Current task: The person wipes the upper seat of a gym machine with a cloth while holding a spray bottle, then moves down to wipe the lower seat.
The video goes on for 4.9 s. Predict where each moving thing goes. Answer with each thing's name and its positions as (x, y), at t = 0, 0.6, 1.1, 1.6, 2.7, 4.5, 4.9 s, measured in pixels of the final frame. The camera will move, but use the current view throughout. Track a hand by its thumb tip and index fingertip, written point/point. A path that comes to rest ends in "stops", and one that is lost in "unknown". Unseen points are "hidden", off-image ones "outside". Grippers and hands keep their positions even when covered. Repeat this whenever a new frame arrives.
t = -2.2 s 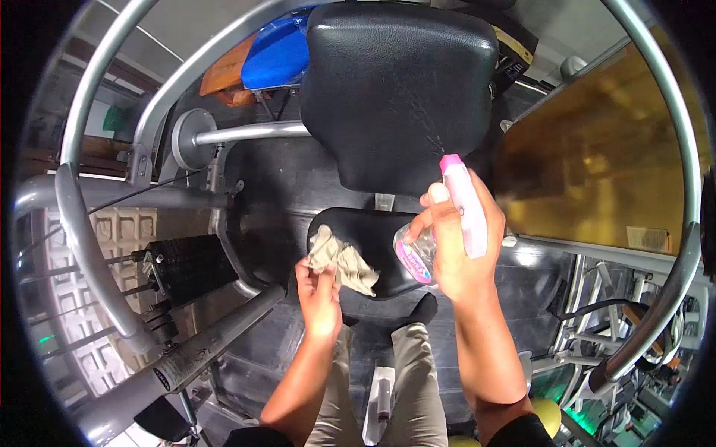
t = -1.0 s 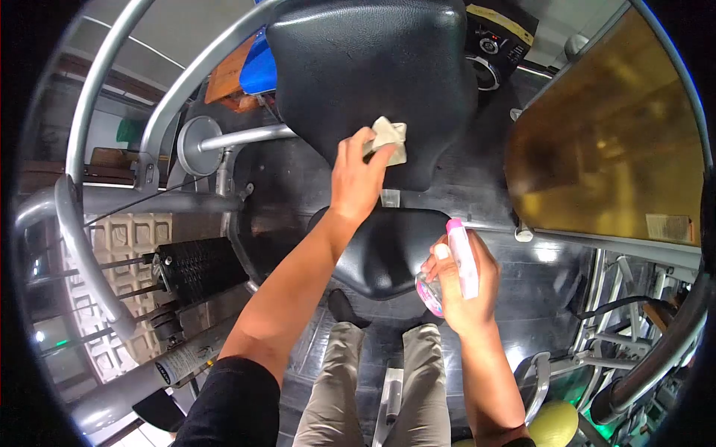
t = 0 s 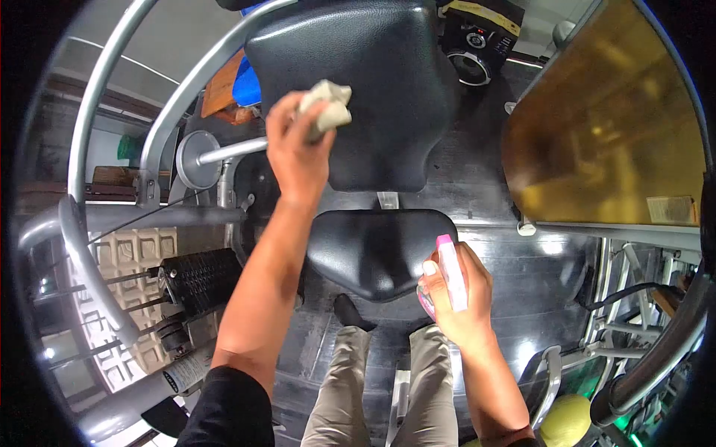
beige cloth: (326, 106) (387, 151) (444, 74) (299, 100) (304, 262) (298, 110) (362, 114)
clear spray bottle with pink nozzle: (443, 280) (431, 287) (423, 283) (418, 280) (349, 232) (401, 271) (409, 280)
left hand: (328, 130)/(326, 100) (375, 170)/(387, 157) (435, 104)/(447, 86) (299, 121)/(301, 97) (304, 269)/(300, 252) (306, 132)/(299, 106) (364, 147)/(370, 120)
right hand: (425, 264)/(435, 263) (412, 271)/(424, 271) (408, 262)/(417, 267) (406, 260)/(413, 263) (335, 216)/(342, 224) (386, 250)/(393, 258) (396, 259)/(403, 267)

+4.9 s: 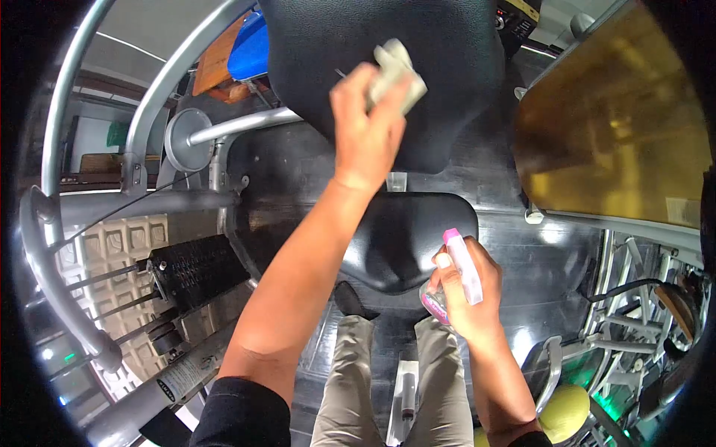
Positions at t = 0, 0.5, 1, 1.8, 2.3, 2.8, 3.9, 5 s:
beige cloth: (396, 77) (363, 16) (362, 113) (326, 203) (402, 160) (359, 97) (432, 176) (305, 94)
clear spray bottle with pink nozzle: (452, 279) (466, 280) (472, 278) (432, 258) (440, 266) (448, 270) (468, 280) (453, 294)
left hand: (393, 118)/(409, 85) (382, 32)/outside (368, 141)/(371, 116) (333, 210)/(317, 199) (409, 174)/(402, 158) (360, 89)/(343, 72) (422, 189)/(429, 179) (318, 113)/(302, 96)
right hand: (438, 254)/(443, 264) (455, 256)/(459, 266) (469, 253)/(467, 264) (419, 234)/(426, 244) (432, 245)/(437, 252) (441, 250)/(444, 258) (457, 263)/(462, 269) (446, 275)/(450, 279)

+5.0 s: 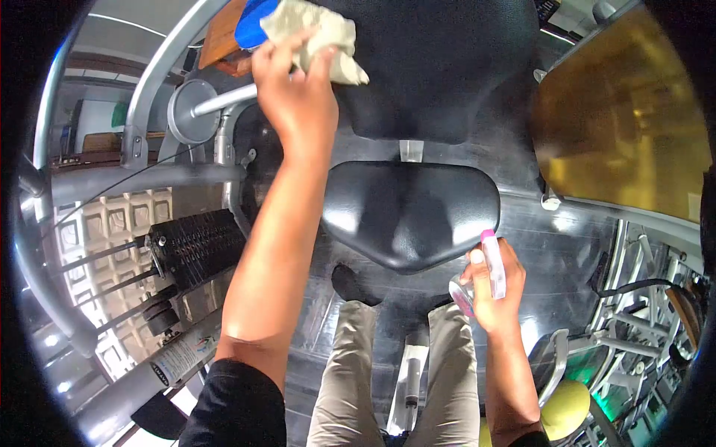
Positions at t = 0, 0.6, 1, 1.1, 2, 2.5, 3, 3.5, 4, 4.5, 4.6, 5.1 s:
beige cloth: (317, 39) (369, 131) (447, 97) (443, 130) (408, 159) (347, 296) (332, 281) (337, 202) (416, 227) (360, 206) (401, 228) (337, 211)
clear spray bottle with pink nozzle: (480, 275) (495, 280) (490, 274) (494, 276) (510, 279) (432, 294) (438, 304) (428, 321) (437, 340) (451, 341) stops
left hand: (331, 60)/(314, 40) (377, 136)/(367, 123) (436, 122)/(448, 108) (427, 148)/(439, 137) (416, 179)/(413, 165) (343, 302)/(336, 295) (321, 284)/(321, 277) (337, 210)/(331, 198) (399, 239)/(411, 226) (361, 217)/(357, 210) (392, 240)/(394, 231) (341, 219)/(334, 210)
right hand: (473, 252)/(476, 257) (494, 259)/(494, 266) (486, 254)/(489, 264) (490, 256)/(492, 265) (514, 252)/(502, 261) (414, 273)/(424, 284) (429, 280)/(433, 292) (419, 299)/(425, 310) (426, 322)/(433, 331) (439, 324)/(445, 332) (439, 324)/(445, 331) (444, 320)/(449, 327)

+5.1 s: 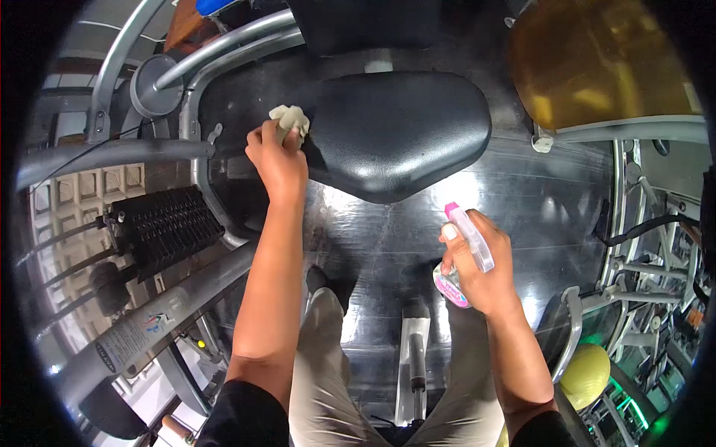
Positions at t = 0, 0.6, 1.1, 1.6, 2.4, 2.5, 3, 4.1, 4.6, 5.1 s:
beige cloth: (290, 123) (415, 136) (413, 117) (296, 140) (468, 106) (422, 101) (466, 78) (400, 108) (375, 159) (478, 133)
clear spray bottle with pink nozzle: (463, 256) (477, 233) (492, 206) (459, 193) (500, 229) (499, 227) (503, 230) (486, 256) (483, 260) (491, 266)
left hand: (296, 132)/(286, 122) (401, 163)/(413, 139) (406, 139)/(414, 121) (301, 156)/(294, 137) (451, 119)/(466, 102) (405, 116)/(419, 98) (454, 94)/(464, 85) (383, 131)/(403, 109) (341, 181)/(375, 163) (460, 155)/(479, 139)
right hand: (444, 226)/(454, 244) (467, 194)/(465, 214) (478, 166)/(478, 189) (441, 152)/(449, 180) (496, 187)/(488, 210) (494, 185)/(487, 207) (499, 192)/(493, 214) (474, 220)/(474, 239) (475, 225)/(476, 245) (486, 233)/(484, 245)

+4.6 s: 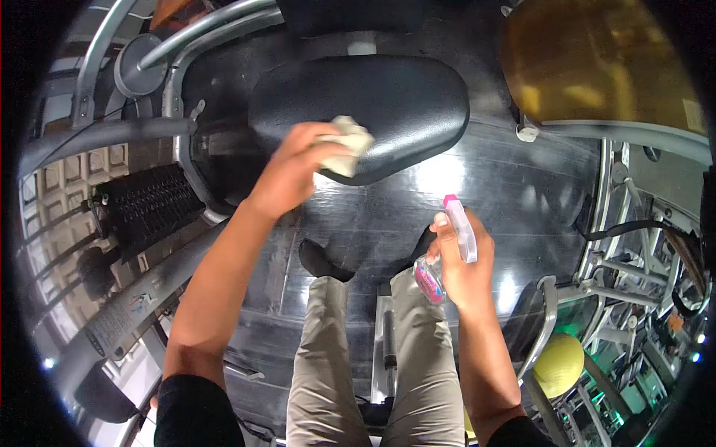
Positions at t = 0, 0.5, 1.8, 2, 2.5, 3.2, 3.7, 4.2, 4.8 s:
beige cloth: (346, 144) (453, 122) (274, 147) (269, 173) (251, 130) (288, 93) (355, 171) (270, 118) (243, 147)
clear spray bottle with pink nozzle: (445, 250) (455, 256) (355, 253) (344, 250) (374, 253) (400, 241) (420, 249) (441, 249) (431, 265)
left hand: (311, 165)/(345, 149) (433, 143)/(453, 128) (288, 166)/(276, 145) (276, 187)/(266, 168) (260, 140)/(249, 128) (279, 109)/(291, 91) (335, 194)/(363, 177) (280, 137)/(269, 115) (243, 143)/(235, 144)
right hand: (439, 215)/(441, 235) (451, 223)/(449, 235) (336, 223)/(348, 236) (321, 222)/(336, 233) (353, 225)/(369, 239) (392, 211)/(396, 225) (414, 219)/(415, 229) (435, 219)/(435, 230) (425, 239)/(425, 248)

